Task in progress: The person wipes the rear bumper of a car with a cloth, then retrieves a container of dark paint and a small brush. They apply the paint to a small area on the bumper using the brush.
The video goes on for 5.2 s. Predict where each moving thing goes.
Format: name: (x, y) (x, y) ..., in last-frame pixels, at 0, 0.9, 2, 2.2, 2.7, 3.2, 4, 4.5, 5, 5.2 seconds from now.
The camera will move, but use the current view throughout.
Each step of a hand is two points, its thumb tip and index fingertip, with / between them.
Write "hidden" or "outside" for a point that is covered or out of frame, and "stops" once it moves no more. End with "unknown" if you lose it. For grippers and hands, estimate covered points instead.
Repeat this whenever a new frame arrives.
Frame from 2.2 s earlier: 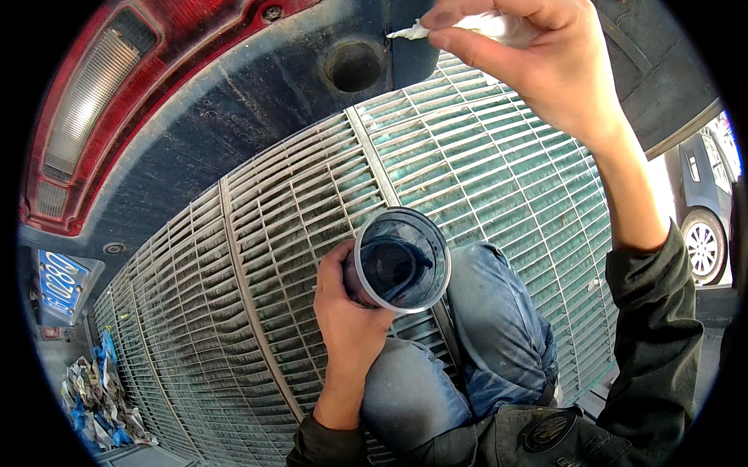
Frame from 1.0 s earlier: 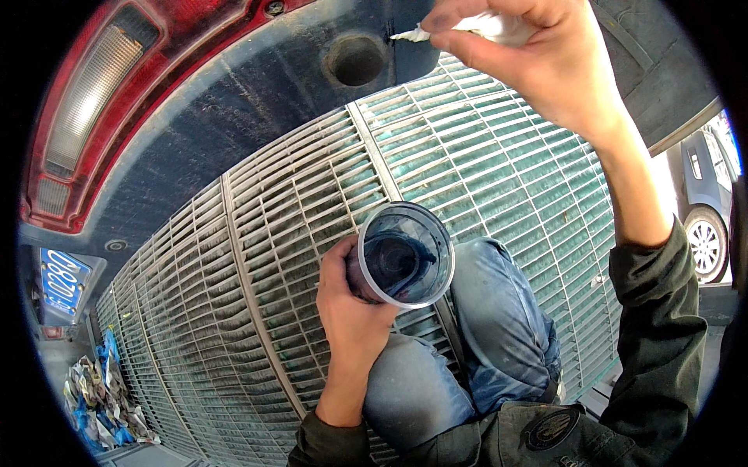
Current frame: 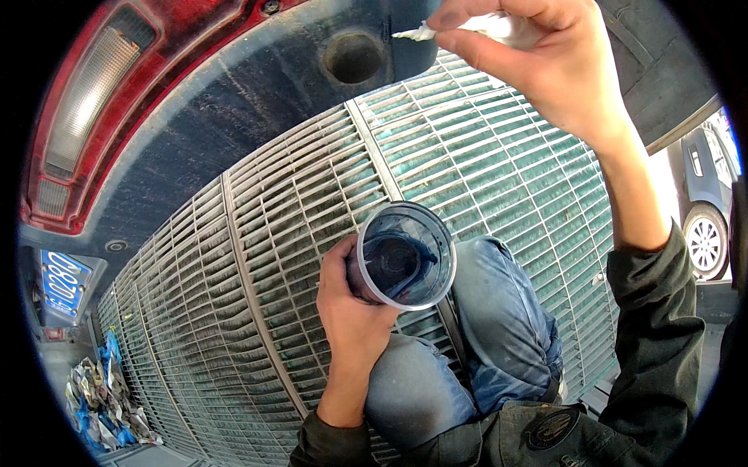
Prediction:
twisted white tissue used as a brush: (465, 27) (457, 8) (446, 230) (444, 232) (508, 60) (487, 21) (479, 18) (479, 14) (476, 19) (474, 18)
right hand: (457, 39)/(445, 25) (450, 14)/(440, 4) (469, 236)/(465, 226) (469, 234)/(463, 224) (501, 85)/(491, 63) (474, 30)/(461, 10) (462, 28)/(448, 10) (464, 26)/(450, 9) (464, 29)/(449, 14) (463, 29)/(445, 14)

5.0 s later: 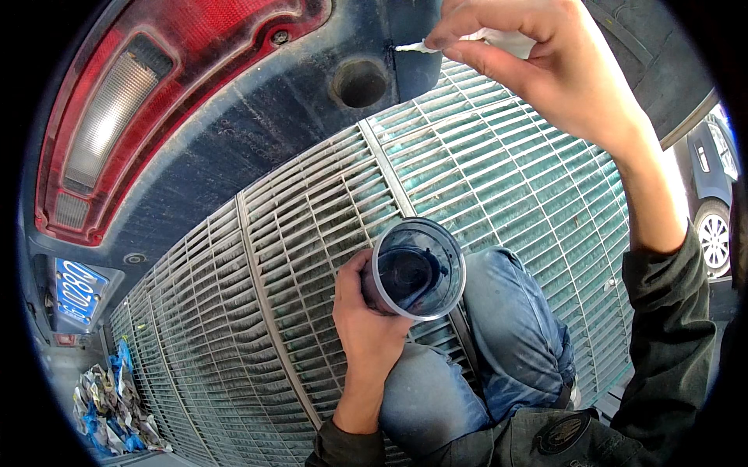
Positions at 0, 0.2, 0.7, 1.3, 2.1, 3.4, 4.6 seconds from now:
twisted white tissue used as a brush: (472, 40) (470, 39) (473, 41) (443, 248) (511, 85) (470, 34) (462, 43)
right hand: (462, 50)/(447, 37) (461, 50)/(444, 36) (459, 57)/(447, 46) (471, 248)/(464, 241) (485, 112)/(471, 99) (458, 49)/(442, 41) (455, 62)/(440, 53)

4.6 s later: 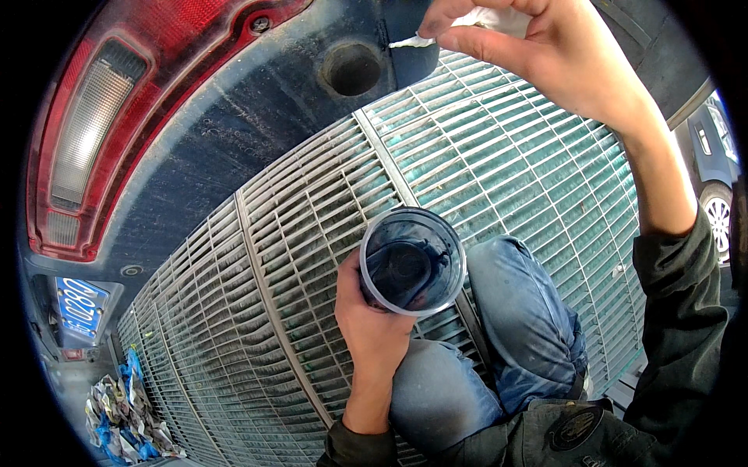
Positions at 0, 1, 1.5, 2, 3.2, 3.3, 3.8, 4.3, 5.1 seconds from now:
clear plastic cup of dark paint: (413, 263) (413, 264) (416, 262) (420, 259) (417, 288) (419, 292) (410, 288) (395, 290) (403, 261)
twisted white tissue used as a brush: (462, 22) (461, 12) (508, 82) (463, 238) (501, 248) (499, 264) (452, 277) (494, 214) (562, 80)
left hand: (428, 288)/(374, 246) (432, 287)/(376, 247) (432, 286)/(377, 246) (426, 282)/(374, 246) (443, 288)/(369, 248) (440, 287)/(365, 249) (430, 283)/(362, 249) (432, 290)/(357, 256) (427, 276)/(362, 245)
right hand: (455, 42)/(438, 33) (457, 31)/(439, 22) (484, 119)/(475, 109) (485, 236)/(479, 227) (515, 255)/(521, 242) (519, 270)/(525, 257) (503, 290)/(507, 274) (448, 277)/(472, 270) (543, 123)/(543, 93)

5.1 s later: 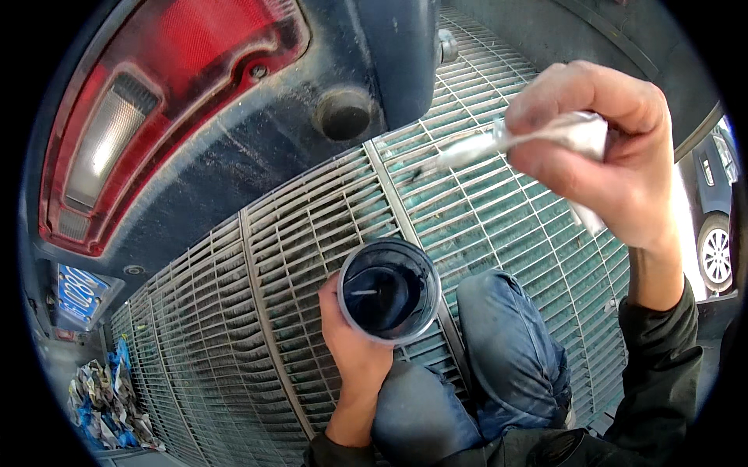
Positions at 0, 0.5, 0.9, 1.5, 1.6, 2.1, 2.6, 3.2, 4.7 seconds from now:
clear plastic cup of dark paint: (388, 291) (396, 290) (395, 293) (397, 295) (398, 295) (404, 292) (424, 293) (412, 286) (392, 289)
twisted white tissue used as a brush: (540, 138) (529, 130) (495, 46) (482, 42) (483, 41) (538, 148) (499, 280) (533, 256) (484, 149)
left hand: (410, 306)/(350, 272) (412, 305)/(358, 270) (409, 306)/(356, 274) (412, 307)/(357, 274) (412, 307)/(357, 274) (417, 307)/(364, 271) (419, 302)/(378, 270) (423, 300)/(373, 264) (422, 315)/(361, 263)
right hand: (517, 180)/(518, 152) (502, 165)/(506, 145) (478, 66)/(473, 54) (465, 60)/(459, 47) (468, 60)/(462, 46) (508, 191)/(506, 163) (483, 292)/(485, 280) (516, 276)/(520, 266) (484, 100)/(484, 109)

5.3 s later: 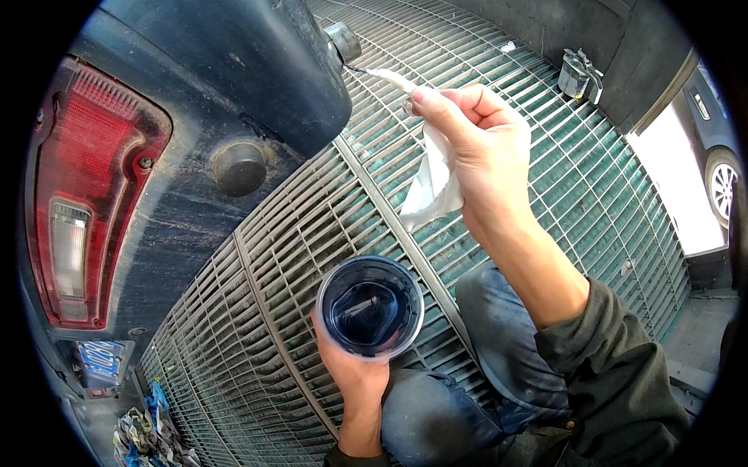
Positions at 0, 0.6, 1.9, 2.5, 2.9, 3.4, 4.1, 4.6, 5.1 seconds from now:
clear plastic cup of dark paint: (370, 308) (370, 306) (398, 301) (389, 297) (384, 299) (384, 300) (387, 300) (385, 301) (396, 296)
twisted white tissue used as a brush: (432, 149) (433, 150) (454, 283) (464, 278) (432, 169) (378, 44) (371, 39) (350, 55) (434, 253)
left hand: (406, 328)/(337, 284) (402, 325)/(340, 287) (410, 318)/(354, 292) (411, 317)/(357, 287) (407, 316)/(354, 288) stops
right hand: (417, 95)/(424, 103) (414, 100)/(424, 108) (450, 297)/(448, 286) (451, 302)/(454, 286) (426, 189)/(418, 156) (344, 52)/(337, 31) (331, 50)/(325, 30) (325, 71)/(308, 53) (428, 268)/(409, 264)

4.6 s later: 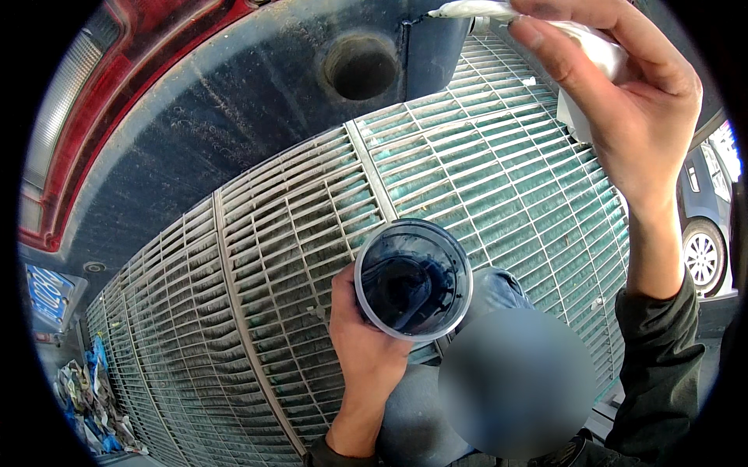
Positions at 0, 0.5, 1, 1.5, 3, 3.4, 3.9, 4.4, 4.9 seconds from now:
clear plastic cup of dark paint: (413, 280) (420, 277) (421, 284) (414, 279) (416, 281) (416, 280) (416, 281) (383, 292) (358, 299)
twisted white tissue used as a brush: (559, 33) (551, 213) (511, 262) (586, 70) (559, 40) (554, 46) (555, 50) (481, 218) (445, 152)
left hand: (435, 306)/(373, 261) (429, 301)/(370, 261) (426, 302)/(370, 262) (432, 302)/(369, 258) (432, 303)/(370, 260) (432, 302)/(369, 261) (433, 304)/(372, 261) (421, 325)/(353, 262) (403, 322)/(334, 263)
right hand: (524, 29)/(525, 8) (534, 229)/(530, 219) (501, 279)/(493, 271) (556, 95)/(556, 70) (527, 44)/(521, 21) (517, 51)/(509, 33) (520, 57)/(513, 38) (485, 207)/(498, 199) (443, 150)/(465, 147)

